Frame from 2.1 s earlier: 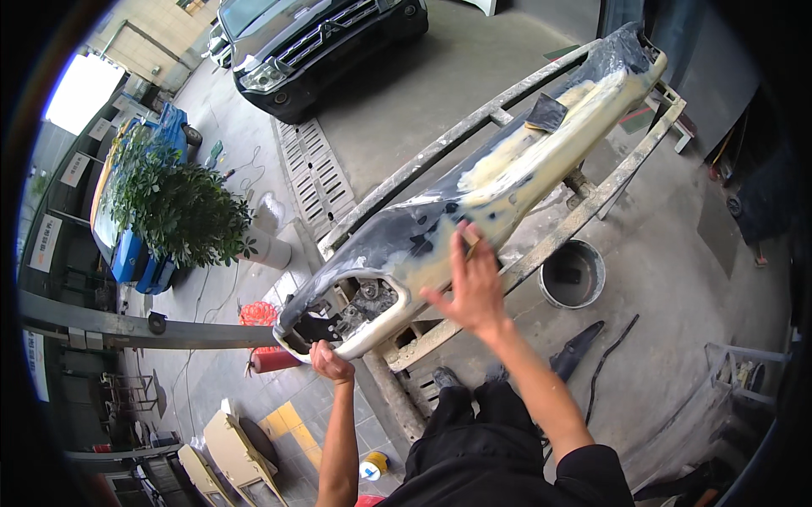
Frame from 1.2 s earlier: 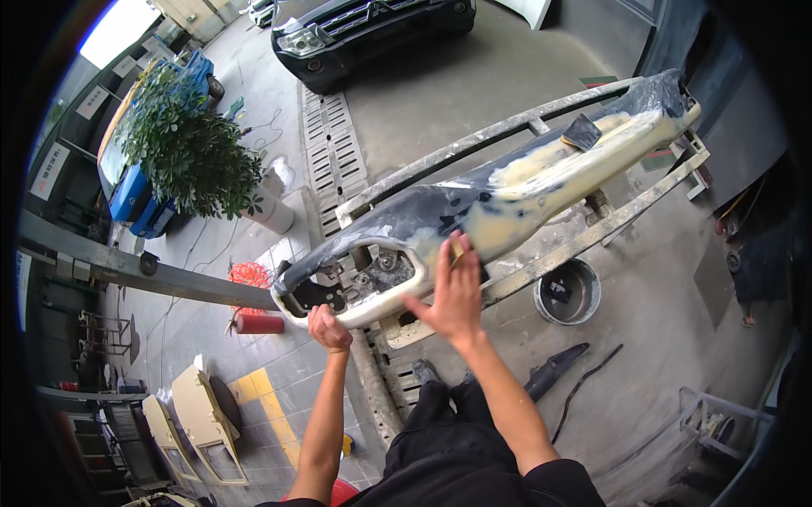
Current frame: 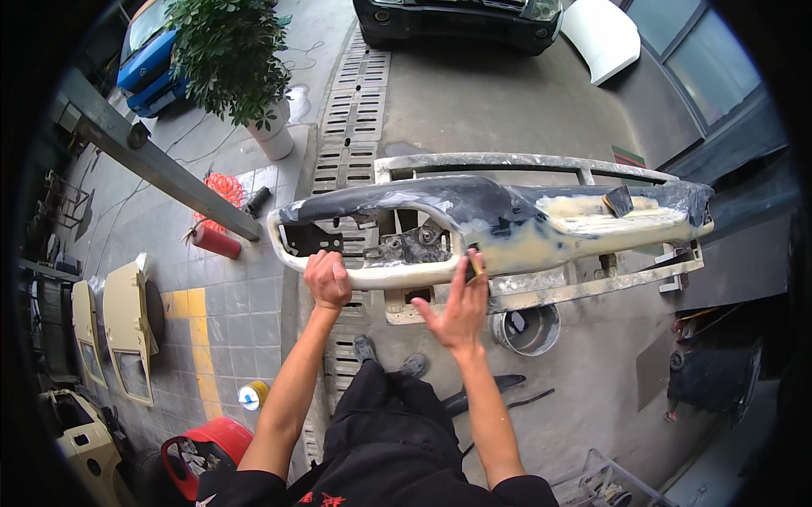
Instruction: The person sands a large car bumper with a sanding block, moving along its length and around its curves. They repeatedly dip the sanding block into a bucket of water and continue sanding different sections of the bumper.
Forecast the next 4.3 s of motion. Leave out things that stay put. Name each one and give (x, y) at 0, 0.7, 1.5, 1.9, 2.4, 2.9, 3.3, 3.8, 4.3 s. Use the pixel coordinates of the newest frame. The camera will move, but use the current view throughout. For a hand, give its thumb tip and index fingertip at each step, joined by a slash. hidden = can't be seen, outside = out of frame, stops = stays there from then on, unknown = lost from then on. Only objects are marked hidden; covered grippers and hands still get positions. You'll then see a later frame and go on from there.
dark sandpaper-wrapped sanding block: (473, 265) (485, 265) (516, 262) (526, 253) (473, 272) (543, 253) (561, 254) (488, 267) (524, 323)
grey and cream car bumper: (501, 228) (492, 228) (500, 224) (500, 222) (498, 223) (504, 226) (502, 223) (489, 223) (481, 216)
left hand: (340, 261)/(337, 271) (346, 262)/(343, 270) (346, 260)/(343, 269) (348, 260)/(344, 269) (347, 261)/(344, 269) (341, 261)/(339, 271) (342, 259)/(341, 267) (352, 264)/(349, 271) (386, 286)/(377, 263)
right hand: (425, 290)/(482, 249) (438, 288)/(499, 248) (456, 284)/(510, 251) (453, 272)/(512, 245) (426, 285)/(487, 255) (472, 267)/(530, 245) (495, 256)/(553, 243) (427, 286)/(489, 256) (524, 327)/(536, 308)

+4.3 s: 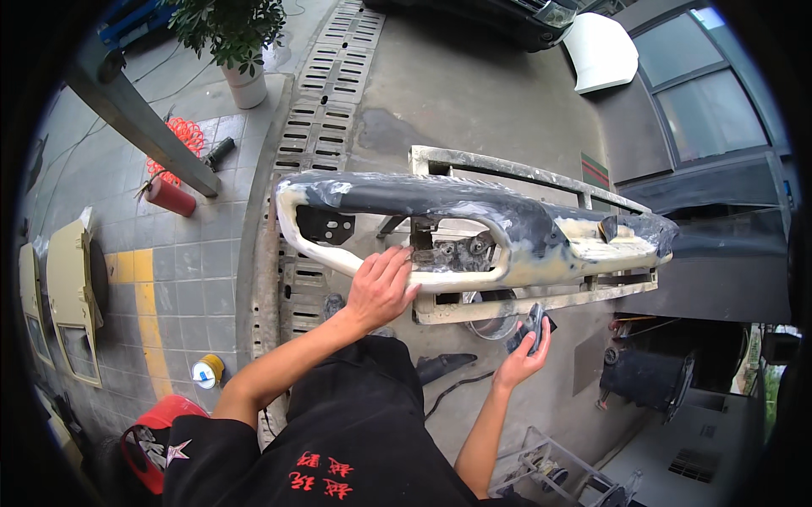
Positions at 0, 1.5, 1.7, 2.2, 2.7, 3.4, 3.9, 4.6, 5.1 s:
left hand: (413, 285)/(409, 262) (397, 315)/(416, 284) (413, 319)/(428, 288) (459, 316)/(480, 289) (354, 293)/(370, 272) (375, 295)/(380, 269) (326, 280)/(338, 256) (291, 262)/(308, 241) (292, 234)/(269, 198)

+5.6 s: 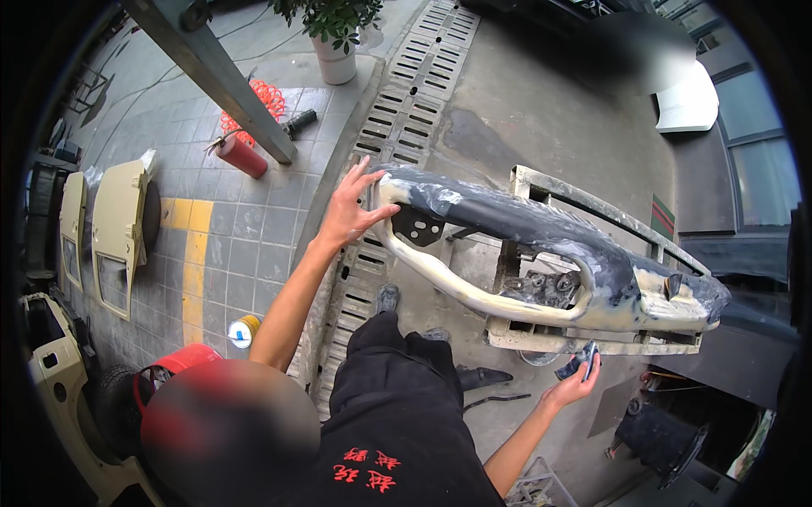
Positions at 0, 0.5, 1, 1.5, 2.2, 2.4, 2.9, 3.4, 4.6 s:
dark sandpaper-wrapped sanding block: (580, 361) (581, 361) (589, 364) (582, 351) (609, 351) (621, 331) (618, 313) (616, 320) (629, 252)
left hand: (395, 209)/(382, 171) (398, 232)/(380, 175) (420, 246)/(413, 219) (521, 338)/(541, 316) (566, 356)/(594, 334) (550, 336)/(568, 331) (505, 303)/(505, 298) (505, 295)/(504, 294) (508, 296)/(505, 295)
right hand: (586, 364)/(597, 352) (585, 363)/(595, 353) (586, 362)/(597, 357) (574, 345)/(593, 342) (602, 347)/(617, 343) (581, 317)/(622, 321) (568, 301)/(617, 306) (566, 307)/(616, 313) (566, 269)/(630, 240)

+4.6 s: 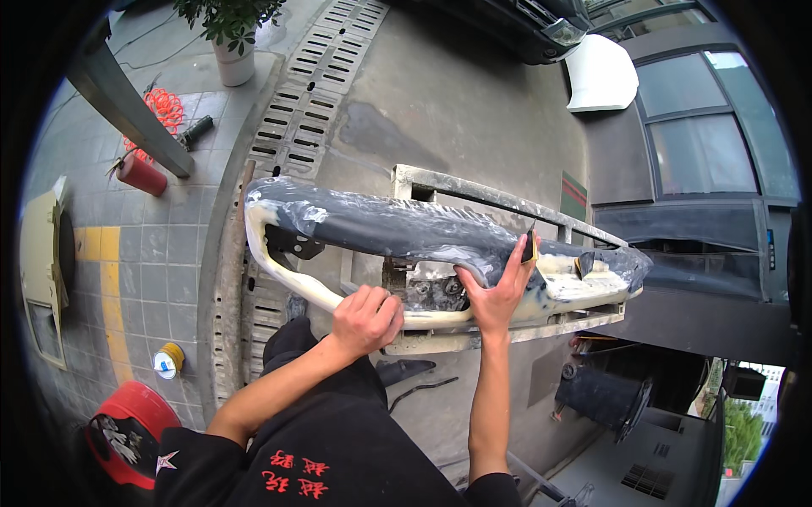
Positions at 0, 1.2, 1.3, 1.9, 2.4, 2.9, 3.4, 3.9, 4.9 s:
dark sandpaper-wrapped sanding block: (528, 246) (524, 257) (527, 264) (518, 233) (527, 238) (519, 233) (519, 226) (503, 211) (471, 195)
right hand: (458, 269)/(527, 234) (479, 289)/(517, 248) (484, 294)/(521, 254) (470, 275)/(510, 223) (476, 276)/(522, 227) (466, 272)/(511, 225) (467, 271)/(510, 216) (450, 264)/(495, 205) (437, 256)/(464, 189)

